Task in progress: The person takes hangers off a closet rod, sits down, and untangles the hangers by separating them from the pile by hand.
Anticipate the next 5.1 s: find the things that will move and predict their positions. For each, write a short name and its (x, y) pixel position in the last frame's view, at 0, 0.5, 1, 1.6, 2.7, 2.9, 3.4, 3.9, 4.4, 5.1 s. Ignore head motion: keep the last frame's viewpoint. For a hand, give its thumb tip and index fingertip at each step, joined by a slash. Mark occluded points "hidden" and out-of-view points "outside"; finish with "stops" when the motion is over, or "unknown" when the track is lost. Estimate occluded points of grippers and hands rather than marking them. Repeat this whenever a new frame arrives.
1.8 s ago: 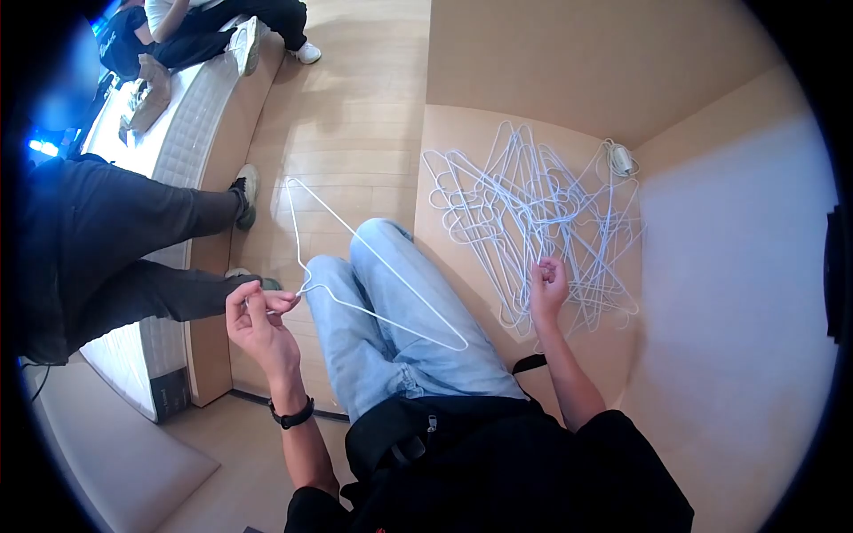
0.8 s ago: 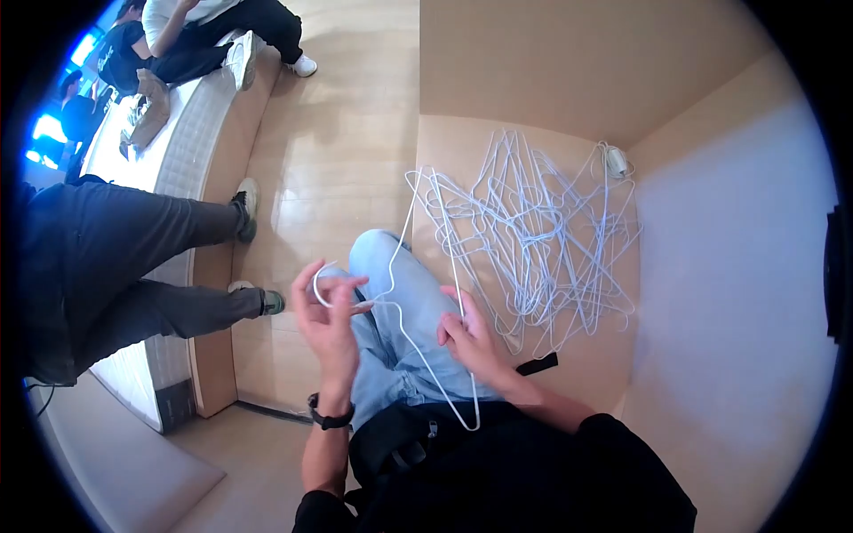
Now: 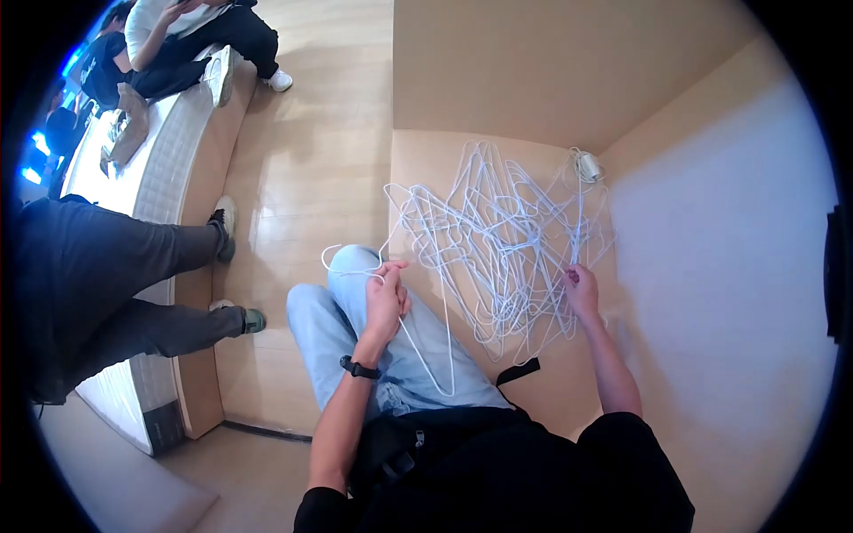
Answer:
white wire hanger: (416, 282) (415, 282) (414, 286) (415, 289) (415, 289) (413, 286) (390, 300) (410, 284) (418, 278) (410, 262)
white wire hanger: (576, 243) (571, 257) (574, 273) (569, 295) (492, 313) (438, 303) (405, 300) (414, 285) (424, 278) (414, 262)
left hand: (394, 265)/(406, 266) (396, 268)/(404, 267) (397, 270)/(404, 268) (398, 271)/(405, 268) (399, 275)/(405, 268) (399, 276)/(405, 266) (380, 295)/(407, 271) (456, 338)/(444, 325) (436, 287)/(414, 258) (427, 275)/(407, 243)
right hand: (564, 278)/(568, 270) (588, 303)/(588, 301) (595, 343)/(592, 335) (559, 373)/(574, 352) (487, 358)/(503, 320) (432, 346)/(449, 305) (410, 366)/(429, 308) (411, 372)/(410, 315) (418, 355)/(441, 289) (555, 304)/(560, 298)

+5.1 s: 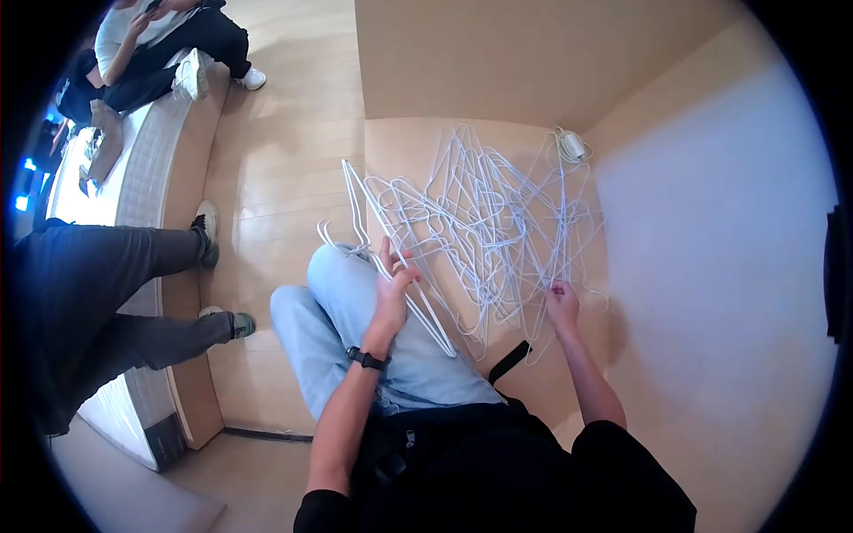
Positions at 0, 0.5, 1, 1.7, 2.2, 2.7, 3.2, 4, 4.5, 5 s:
tangled pile of white hangers: (490, 227) (492, 230) (494, 231) (497, 231) (515, 224) (511, 209) (497, 218) (503, 232) (494, 234) (494, 234)
right hand: (544, 290)/(550, 284) (548, 299)/(552, 291) (562, 294)/(568, 277) (559, 285)/(559, 287) (558, 283)/(562, 284) (558, 289)/(564, 284) (519, 322)/(529, 286) (549, 306)/(571, 284) (568, 305)/(576, 297) (570, 263)/(573, 259)

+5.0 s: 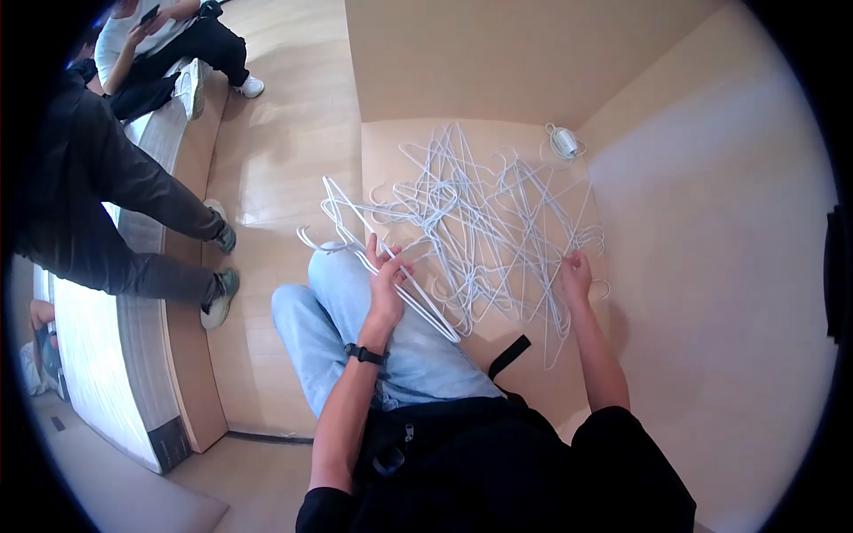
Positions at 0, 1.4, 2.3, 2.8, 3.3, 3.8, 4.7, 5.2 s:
white wire hanger: (560, 240) (592, 233) (654, 218) (623, 194) (465, 224) (406, 256) stops
left hand: (396, 260)/(375, 237) (396, 259)/(375, 236) (396, 259)/(375, 237) (393, 258)/(376, 236) (349, 252)/(387, 235) (365, 261)/(393, 233) (408, 260)/(388, 235) (383, 254)/(392, 238)
right hand: (565, 258)/(568, 254) (617, 253)/(615, 245) (669, 244)/(666, 231) (637, 250)/(627, 236) (482, 234)/(467, 229) (416, 263)/(411, 262) (396, 301)/(416, 250) (409, 298)/(424, 251)

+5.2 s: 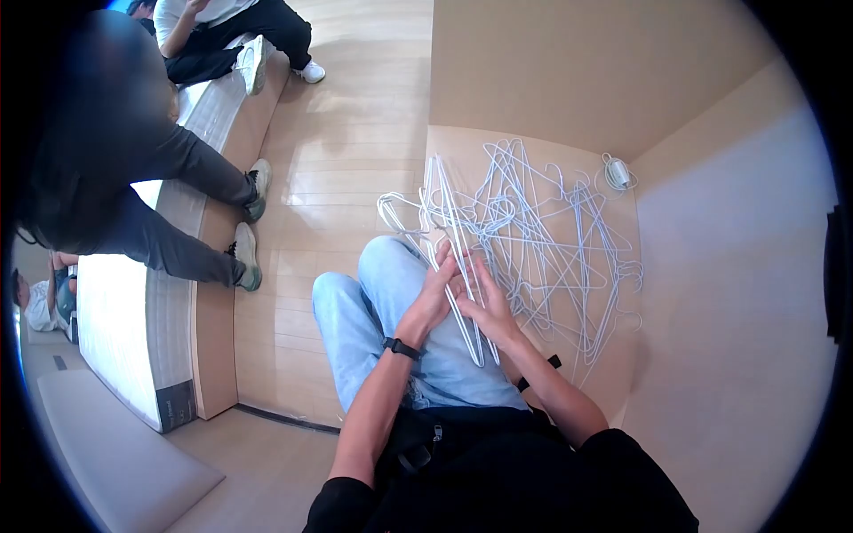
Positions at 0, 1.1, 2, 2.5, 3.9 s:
white wire hanger: (446, 261) (441, 270) stops
white wire hanger: (450, 260) (443, 269) stops
white wire hanger: (462, 259) (450, 266) stops
left hand: (442, 254)/(449, 240) (457, 278)/(454, 240) (433, 258)/(434, 235) stops
right hand: (460, 301)/(480, 258) (448, 325)/(460, 283) (485, 359)/(487, 358) (575, 274)/(583, 263) (567, 286)/(580, 270)

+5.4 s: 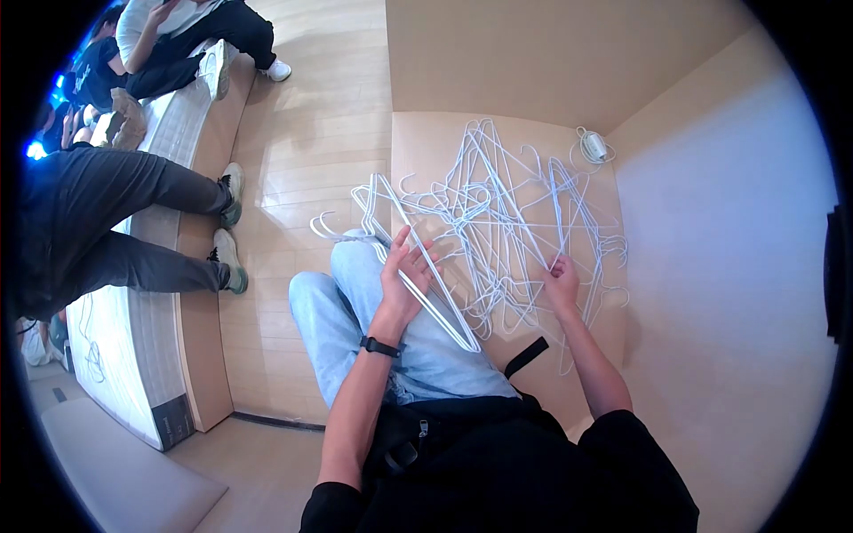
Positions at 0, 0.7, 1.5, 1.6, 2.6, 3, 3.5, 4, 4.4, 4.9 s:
tangled pile of white hangers: (509, 224) (524, 234) stops
right hand: (544, 270)/(552, 258) (568, 271)/(574, 261) (497, 285)/(499, 280) (489, 286)/(490, 274) (487, 241)/(485, 235) (486, 216)/(487, 211) (471, 204)/(470, 195) (475, 213)/(475, 201) (471, 213)/(479, 198) (483, 208)/(486, 198)

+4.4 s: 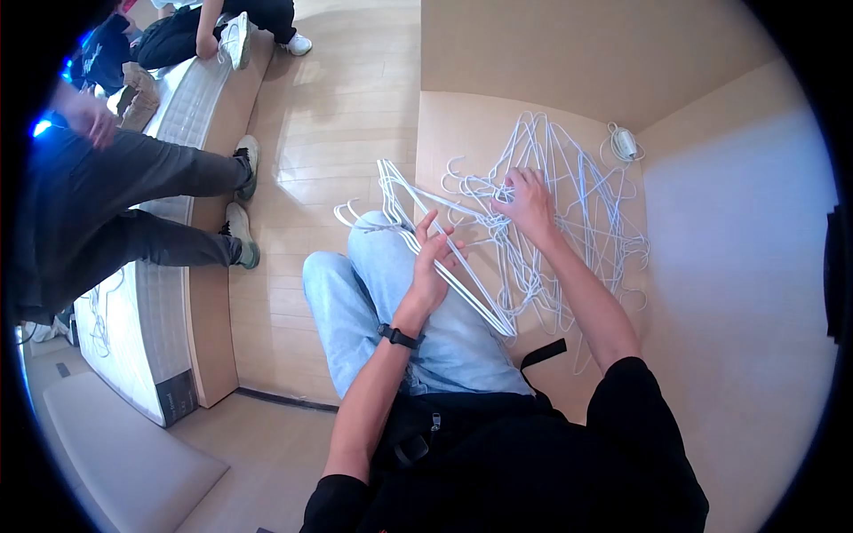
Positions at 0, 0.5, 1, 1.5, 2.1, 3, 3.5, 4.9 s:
white wire hanger: (485, 240) (487, 239) (493, 242) (491, 242) (490, 243) (496, 245) (503, 249) (545, 260)
right hand: (499, 201)/(509, 187) (513, 198)/(517, 187) (521, 201)/(532, 192) (504, 213)/(518, 195) (510, 207)/(516, 195) (523, 193)/(518, 196) (532, 201)/(531, 204) (585, 233)/(589, 220)

